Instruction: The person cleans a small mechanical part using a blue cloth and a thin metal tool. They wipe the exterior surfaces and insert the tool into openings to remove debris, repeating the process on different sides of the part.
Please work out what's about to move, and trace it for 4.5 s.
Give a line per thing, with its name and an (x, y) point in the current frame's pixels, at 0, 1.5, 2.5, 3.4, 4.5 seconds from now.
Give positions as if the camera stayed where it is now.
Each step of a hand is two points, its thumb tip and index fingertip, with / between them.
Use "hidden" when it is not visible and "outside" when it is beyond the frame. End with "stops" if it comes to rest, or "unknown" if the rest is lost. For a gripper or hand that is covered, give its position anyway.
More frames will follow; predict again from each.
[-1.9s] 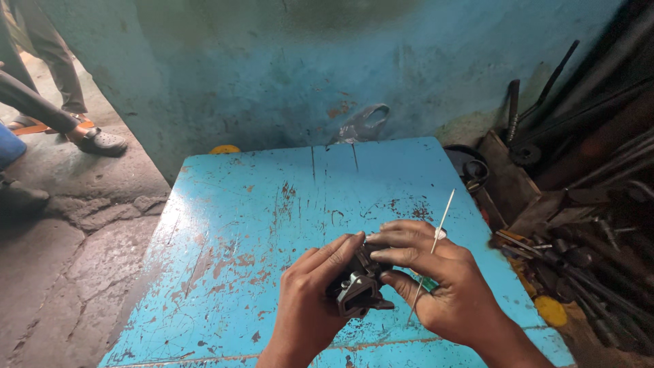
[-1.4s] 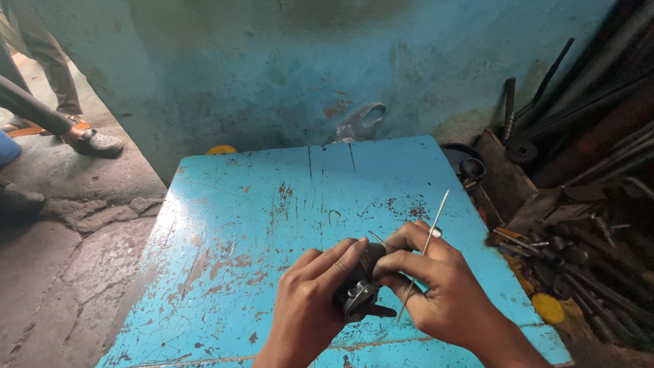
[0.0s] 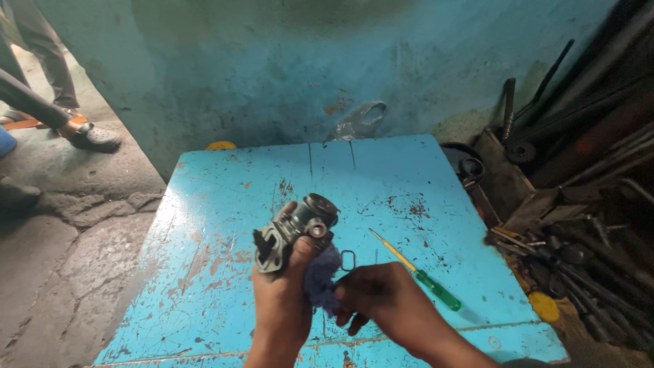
metal fuel pump part: (296, 231) (332, 248) (339, 252) (350, 260) (352, 262)
thin metal rod: hidden (415, 277) (413, 308) (422, 319) (433, 313)
blue cloth: (323, 278) hidden (354, 297) (356, 321) hidden
left hand: (308, 239)/(294, 208) (360, 260)/(321, 214) (354, 260)/(330, 222) (376, 280)/(346, 227) (376, 282)/(330, 211)
right hand: (339, 294)/(334, 302) (386, 272)/(376, 260) (377, 281)/(371, 264) (381, 291)/(378, 272) (379, 282)/(380, 270)

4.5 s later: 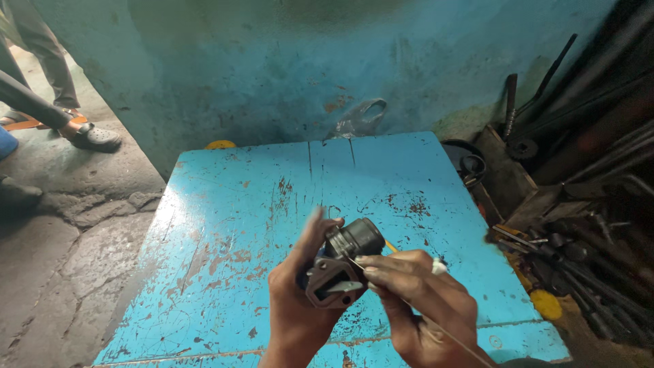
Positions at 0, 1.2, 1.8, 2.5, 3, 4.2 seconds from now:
metal fuel pump part: (342, 263) (366, 286) (376, 289) (371, 285) stops
thin metal rod: (421, 313) (461, 242) (453, 238) (457, 236) (446, 226) (447, 225)
left hand: (366, 282)/(319, 212) (384, 308)/(363, 240) (384, 311)/(370, 243) (383, 301)/(362, 241) stops
right hand: (368, 282)/(368, 270) (401, 265)/(397, 260) (398, 255)/(394, 248) (397, 263)/(393, 257) (396, 256)/(399, 234) (405, 257)/(411, 253)

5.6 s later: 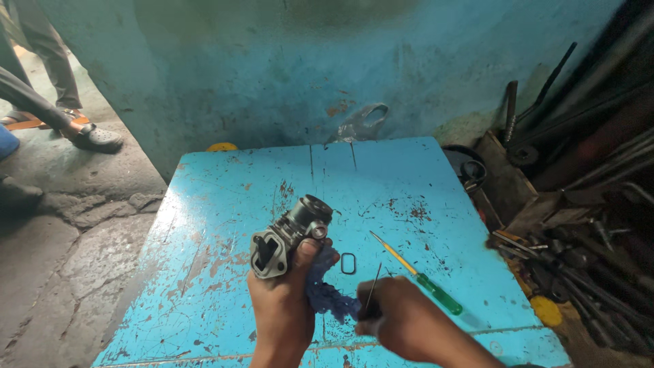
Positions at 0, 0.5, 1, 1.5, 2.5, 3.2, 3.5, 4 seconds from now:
metal fuel pump part: (292, 236) (323, 245) (345, 259) (359, 268) (359, 264) (357, 264) (320, 247) (313, 246)
thin metal rod: (373, 287) (405, 299) (451, 279) (449, 311) (444, 308) (450, 304) (467, 302) (392, 345)
blue cloth: (329, 289) (350, 287) (367, 294) hidden hidden hidden hidden (336, 299)
left hand: (311, 242)/(305, 226) (344, 250)/(341, 244) (377, 276)/(345, 232) (373, 284)/(342, 228) (361, 274)/(342, 229) (366, 278)/(337, 229) (350, 254)/(302, 218) (342, 254)/(319, 230)
right hand: (359, 325)/(365, 313) (352, 304)/(358, 298) (403, 270)/(417, 276) (386, 279)/(384, 264) (385, 275)/(384, 259) (387, 269)/(386, 249) (393, 267)/(391, 252) (341, 330)/(337, 318)

